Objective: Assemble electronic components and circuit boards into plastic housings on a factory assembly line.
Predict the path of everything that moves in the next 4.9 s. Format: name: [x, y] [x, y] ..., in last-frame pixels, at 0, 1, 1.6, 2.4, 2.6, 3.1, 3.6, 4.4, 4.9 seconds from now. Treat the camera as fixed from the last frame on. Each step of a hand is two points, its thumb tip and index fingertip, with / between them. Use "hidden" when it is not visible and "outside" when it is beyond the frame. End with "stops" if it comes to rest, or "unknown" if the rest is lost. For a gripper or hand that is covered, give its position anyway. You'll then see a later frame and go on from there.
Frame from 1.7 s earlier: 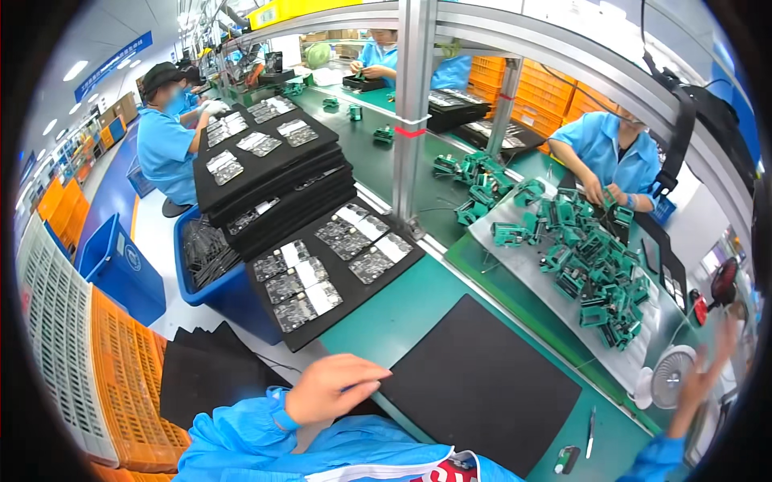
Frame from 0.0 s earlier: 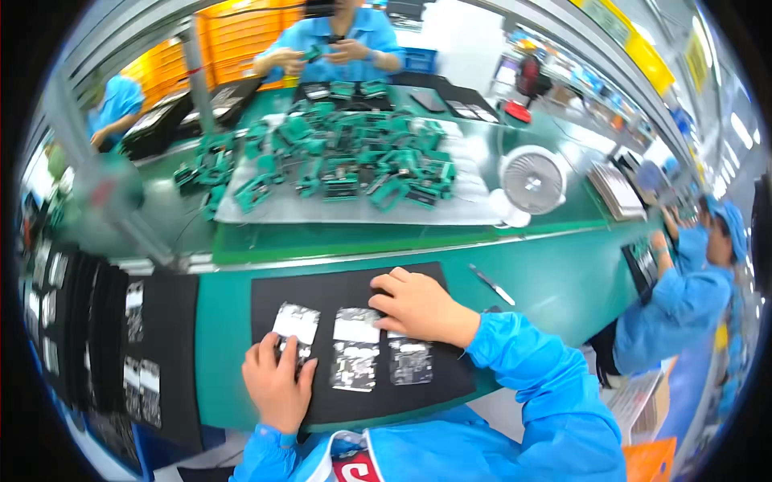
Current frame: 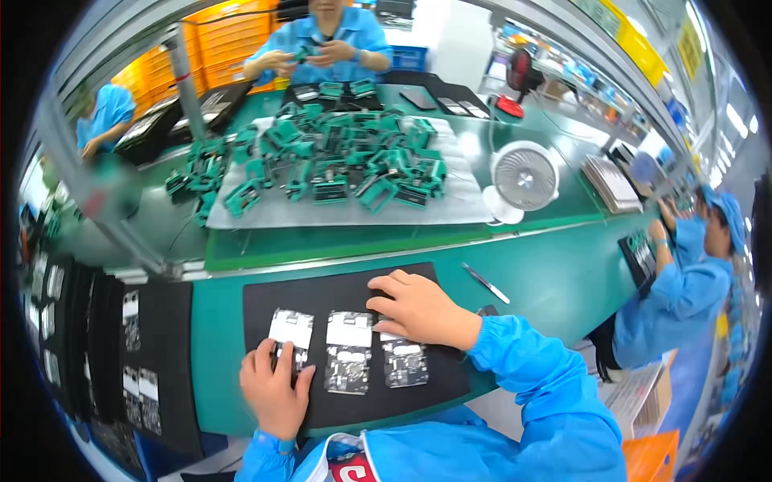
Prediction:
circuit board with white label: [288, 342] [323, 353] stops
circuit board with white label: [404, 357] [409, 335] stops
metal tweezers: [486, 283] [414, 327] [421, 325] [366, 328] [359, 334] [326, 339] [318, 339] [419, 275] hidden
left hand: [308, 373]/[290, 347] [413, 395]/[419, 362] [416, 396]/[421, 361] [394, 394]/[385, 355] [387, 398]/[378, 360] [360, 399]/[346, 365] [360, 398]/[346, 365] [346, 395]/[336, 358] [210, 236]/[212, 213]
right hand: [383, 321]/[377, 301] [420, 340]/[425, 333] [428, 337]/[429, 327] [384, 345]/[382, 334] [372, 343]/[374, 333] [342, 348]/[346, 344] [333, 350]/[330, 336] [429, 295]/[425, 272] [349, 230]/[341, 217]

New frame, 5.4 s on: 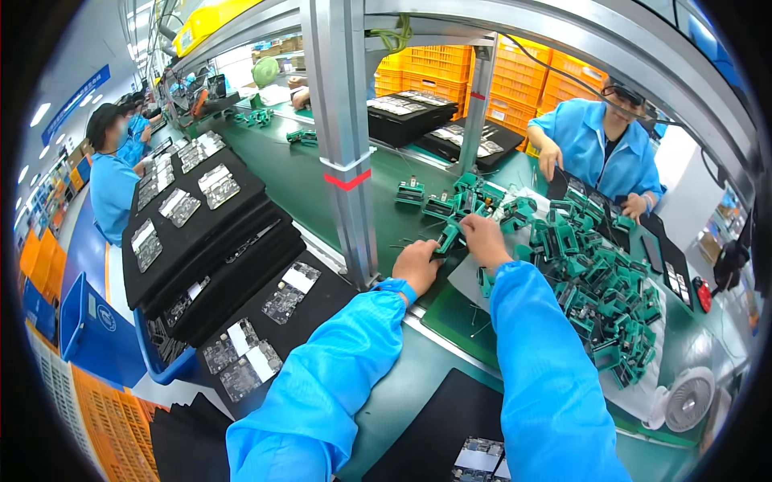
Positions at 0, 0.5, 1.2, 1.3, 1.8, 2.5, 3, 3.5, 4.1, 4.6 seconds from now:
green plastic housing: [448, 237] [462, 376] [469, 408] [463, 412] [471, 407] [475, 408] [467, 400] stops
green plastic housing: [473, 217] [515, 394] hidden hidden hidden hidden [509, 401] stops
green plastic housing: hidden [437, 212] [437, 212] [437, 212] [439, 214] [434, 206] [582, 317] [602, 350] [581, 432] [548, 418]
green plastic housing: [410, 193] [410, 193] [410, 193] [410, 193] [410, 193] [410, 195] [569, 290] [625, 337] [599, 414] [595, 410]
left hand: [437, 261]/[432, 246] [439, 365]/[455, 354] [443, 399]/[473, 376] [442, 404]/[473, 379] [446, 408]/[475, 382] [449, 409]/[476, 384] [441, 391]/[466, 374] [444, 379]/[475, 358] [568, 452]/[603, 428] [552, 425]/[560, 393]
right hand: [460, 222]/[458, 220] [521, 358]/[508, 360] [435, 232]/[435, 188] [428, 234]/[425, 190] [437, 233]/[422, 201] [439, 223]/[419, 195] [586, 339]/[581, 295] [636, 343]/[639, 329] [601, 445]/[596, 421] outside

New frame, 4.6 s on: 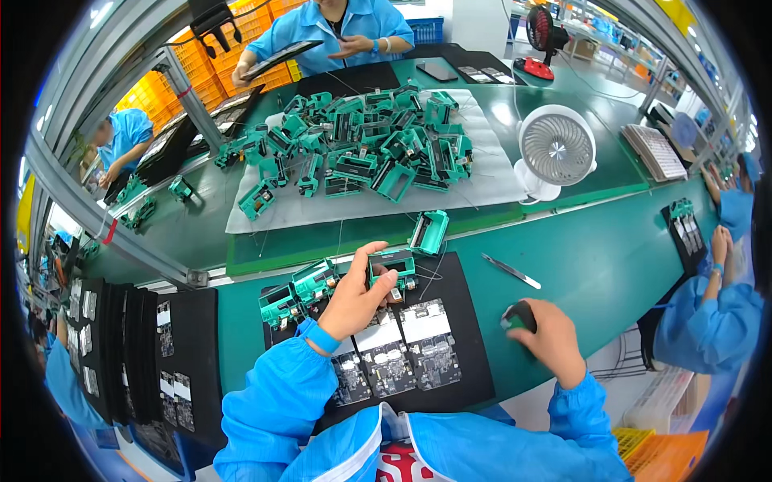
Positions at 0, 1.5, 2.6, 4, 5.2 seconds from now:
small gray and green tool block: [519, 318] [427, 378] hidden hidden [403, 341]
green plastic housing: [316, 281] [316, 281] [316, 281] [359, 284] [375, 290]
green plastic housing: [392, 271] [419, 281] [426, 285] [427, 274] [427, 274]
left hand: [396, 276]/[385, 243] [422, 309]/[416, 256] [412, 310]/[427, 260] [371, 302]/[347, 261] [375, 314]/[371, 270]
right hand: [514, 328]/[523, 310] [433, 384]/[422, 368] [441, 322]/[436, 313] [419, 354]/[422, 352] [410, 349]/[398, 338]

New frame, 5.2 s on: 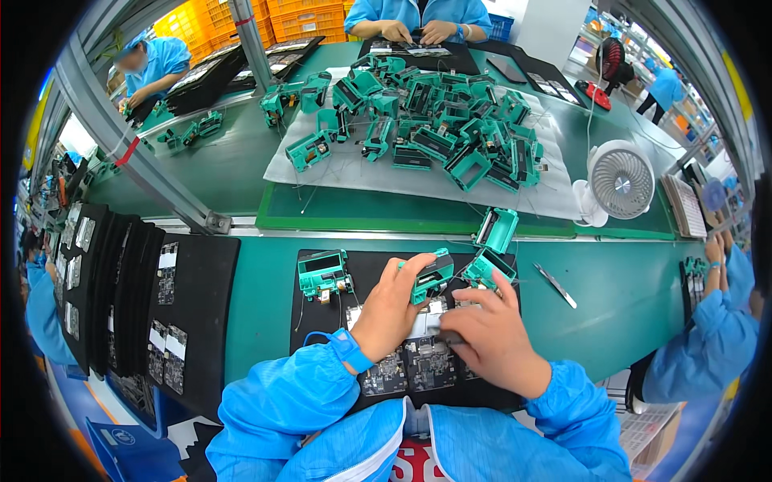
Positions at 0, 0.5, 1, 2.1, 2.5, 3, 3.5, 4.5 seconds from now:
small gray and green tool block: [451, 335] [431, 314] [444, 310] [403, 368] [403, 369] [404, 368] [386, 315] [541, 333]
green plastic housing: [323, 274] [323, 274] [323, 274] [359, 276] [361, 277] [369, 279] [373, 279] [343, 274]
green plastic housing: [431, 276] [431, 278] [422, 272] [408, 265] stops
left hand: [419, 300]/[433, 254] [412, 302]/[433, 256] [401, 299]/[409, 238] [369, 300]/[349, 250] [369, 299]/[353, 252] [373, 304]/[364, 255] [367, 303]/[364, 254] [342, 294]/[320, 246]
right hand: [451, 343]/[445, 330] [445, 313]/[437, 308] [451, 310]/[446, 308] [404, 381]/[395, 367] [403, 379]/[397, 366] [404, 378]/[396, 364] [393, 318]/[383, 307] [534, 342]/[534, 316]

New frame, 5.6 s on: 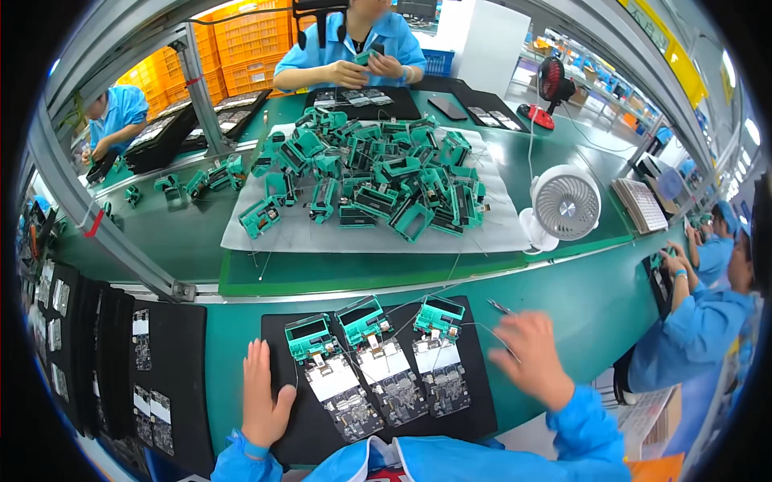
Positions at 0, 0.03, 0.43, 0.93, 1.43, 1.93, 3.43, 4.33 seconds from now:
circuit board with white label: [343, 396] [343, 396] [354, 407] [484, 410] [611, 308] [627, 320] stops
circuit board with white label: [391, 381] [391, 381] [406, 391] [536, 381] [625, 312] [637, 314] stops
circuit board with white label: [442, 375] [442, 375] [458, 381] [576, 365] [641, 316] [648, 310] stops
circuit board with white label: [142, 413] [142, 413] [142, 413] [142, 413] [142, 413] [142, 413] [340, 324] [367, 389]
circuit board with white label: [162, 422] [162, 422] [162, 422] [162, 422] [162, 422] [162, 422] [343, 366] [409, 376]
circuit board with white label: [141, 340] [141, 340] [141, 340] [141, 340] [141, 340] [141, 340] [447, 329] [453, 366]
black foam mat: [379, 380] [379, 380] [387, 381] [475, 373] [608, 317] [629, 325] stops
black foam mat: [170, 383] [170, 383] [170, 383] [170, 383] [170, 383] [170, 383] [386, 369] [391, 362]
green plastic housing: [310, 337] [310, 337] [314, 339] [412, 323] [603, 272] hidden [619, 287] [619, 287]
green plastic housing: [363, 321] [363, 321] [373, 328] [500, 308] [623, 277] hidden [632, 280] [632, 280]
green plastic housing: [439, 318] [439, 318] [447, 319] [563, 295] [641, 288] hidden [646, 278] [646, 278]
left hand: [295, 386]/[265, 345] [297, 388]/[267, 345] [264, 382]/[237, 340] [350, 400]/[313, 348] [366, 411]/[373, 391] [295, 444]/[296, 430] [301, 379]/[280, 346] [375, 418]/[362, 388]
right hand: [494, 359]/[500, 332] [491, 375]/[500, 347] [486, 415]/[492, 373] [533, 401]/[511, 384] [641, 337]/[633, 325] [475, 345]/[464, 328] [494, 376]/[511, 357] [479, 372]/[481, 355]

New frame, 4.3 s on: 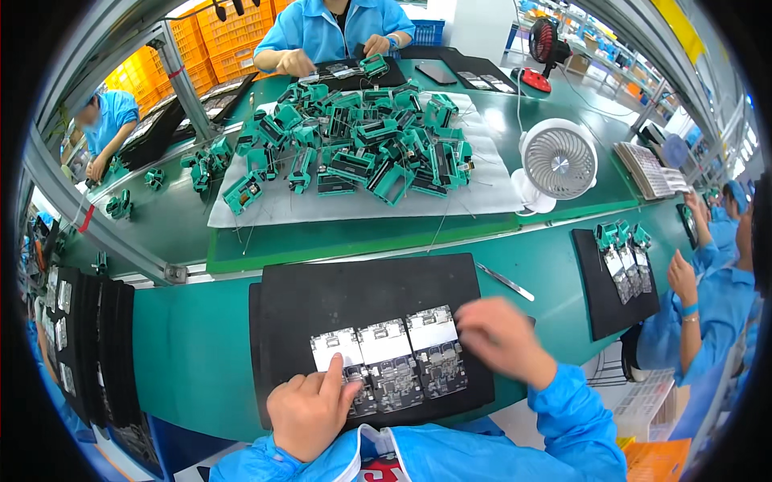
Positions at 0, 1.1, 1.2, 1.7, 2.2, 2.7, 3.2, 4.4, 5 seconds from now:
metal tweezers: [505, 282] [438, 334] [437, 335] [411, 345] [395, 347] [389, 352] [350, 356] hidden hidden
left hand: [354, 396]/[338, 364] [440, 401]/[444, 366] [439, 401]/[446, 366] [428, 410]/[427, 369] [411, 411]/[408, 373] [409, 411]/[402, 373] [383, 414]/[372, 380] [343, 367]/[343, 340] [338, 374]/[341, 358]
right hand: [464, 345]/[465, 326] [445, 345]/[446, 335] [444, 345]/[445, 334] [423, 353]/[424, 344] [404, 358]/[406, 350] [396, 360]/[402, 352] [357, 364]/[360, 356] [352, 226]/[338, 204] [232, 176]/[214, 151]

